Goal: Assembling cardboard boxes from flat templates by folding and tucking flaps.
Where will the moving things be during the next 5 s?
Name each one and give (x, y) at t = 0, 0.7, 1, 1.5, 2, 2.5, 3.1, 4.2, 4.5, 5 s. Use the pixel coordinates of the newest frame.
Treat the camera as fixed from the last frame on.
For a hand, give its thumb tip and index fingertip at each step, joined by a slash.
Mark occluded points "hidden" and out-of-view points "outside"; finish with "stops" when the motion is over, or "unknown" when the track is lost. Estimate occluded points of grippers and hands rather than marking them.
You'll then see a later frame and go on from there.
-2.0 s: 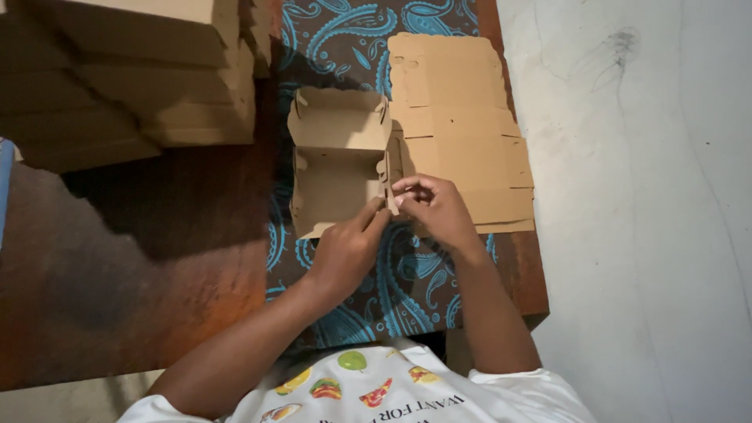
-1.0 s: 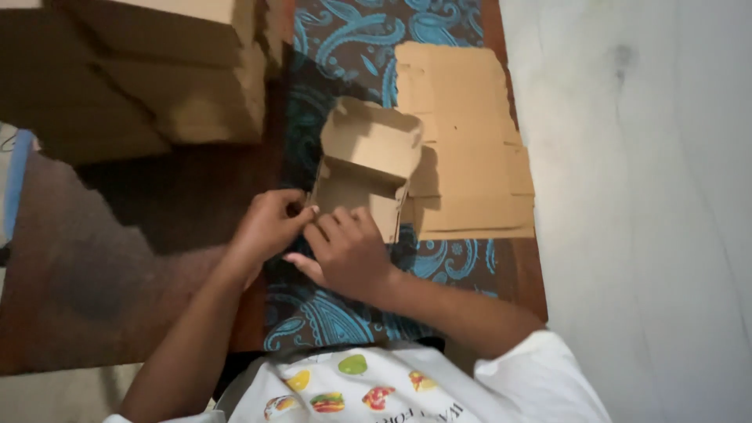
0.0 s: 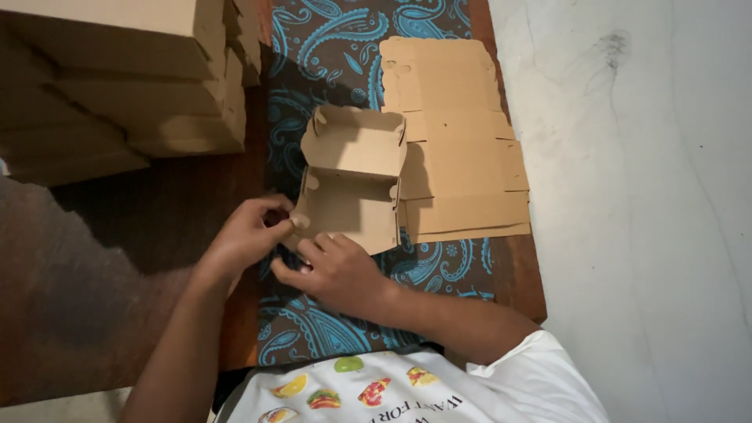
brown cardboard box with hinged lid: (351, 180) (352, 168) (351, 164) (353, 172) (355, 169) (354, 171) (358, 168) (355, 169) (352, 171) (347, 159)
left hand: (294, 222)/(300, 215) (293, 213)/(297, 213) (306, 217)/(308, 214) (308, 211)/(309, 211) (304, 206)/(308, 207) (305, 209)/(305, 214) (311, 208)/(310, 211) (317, 216)/(311, 216) (316, 213)/(306, 220) (297, 135)/(285, 120)
right hand: (299, 261)/(290, 261) (317, 236)/(311, 225) (312, 227)/(316, 213) (310, 232)/(310, 219) (316, 225)/(312, 215) (314, 224)/(312, 212) (314, 224)/(311, 210) (320, 227)/(312, 208) (319, 230)/(312, 205) (398, 125)/(408, 104)

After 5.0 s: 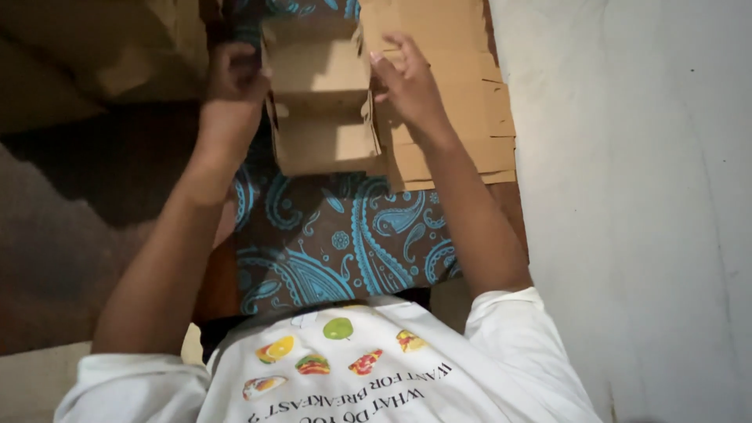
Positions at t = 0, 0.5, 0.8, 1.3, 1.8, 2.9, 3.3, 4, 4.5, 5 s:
brown cardboard box with hinged lid: (321, 96) (327, 90) (329, 92) (339, 121) (330, 131) (361, 36) hidden hidden hidden hidden
left hand: (264, 69)/(250, 52) (268, 83)/(260, 72) (279, 85)/(267, 56) (286, 154)/(293, 107) (292, 182)/(296, 127) (298, 162)/(272, 91) (303, 170)/(305, 134) (305, 155)/(311, 139) (303, 153)/(310, 137) (307, 156)/(315, 143)
right hand: (374, 55)/(385, 33) (379, 84)/(370, 44) (380, 82)/(378, 39) (408, 135)/(373, 103) (388, 149)/(363, 135) (394, 107)/(411, 33) outside (409, 192)/(394, 140) (410, 185)/(398, 153) (404, 145)/(405, 122)

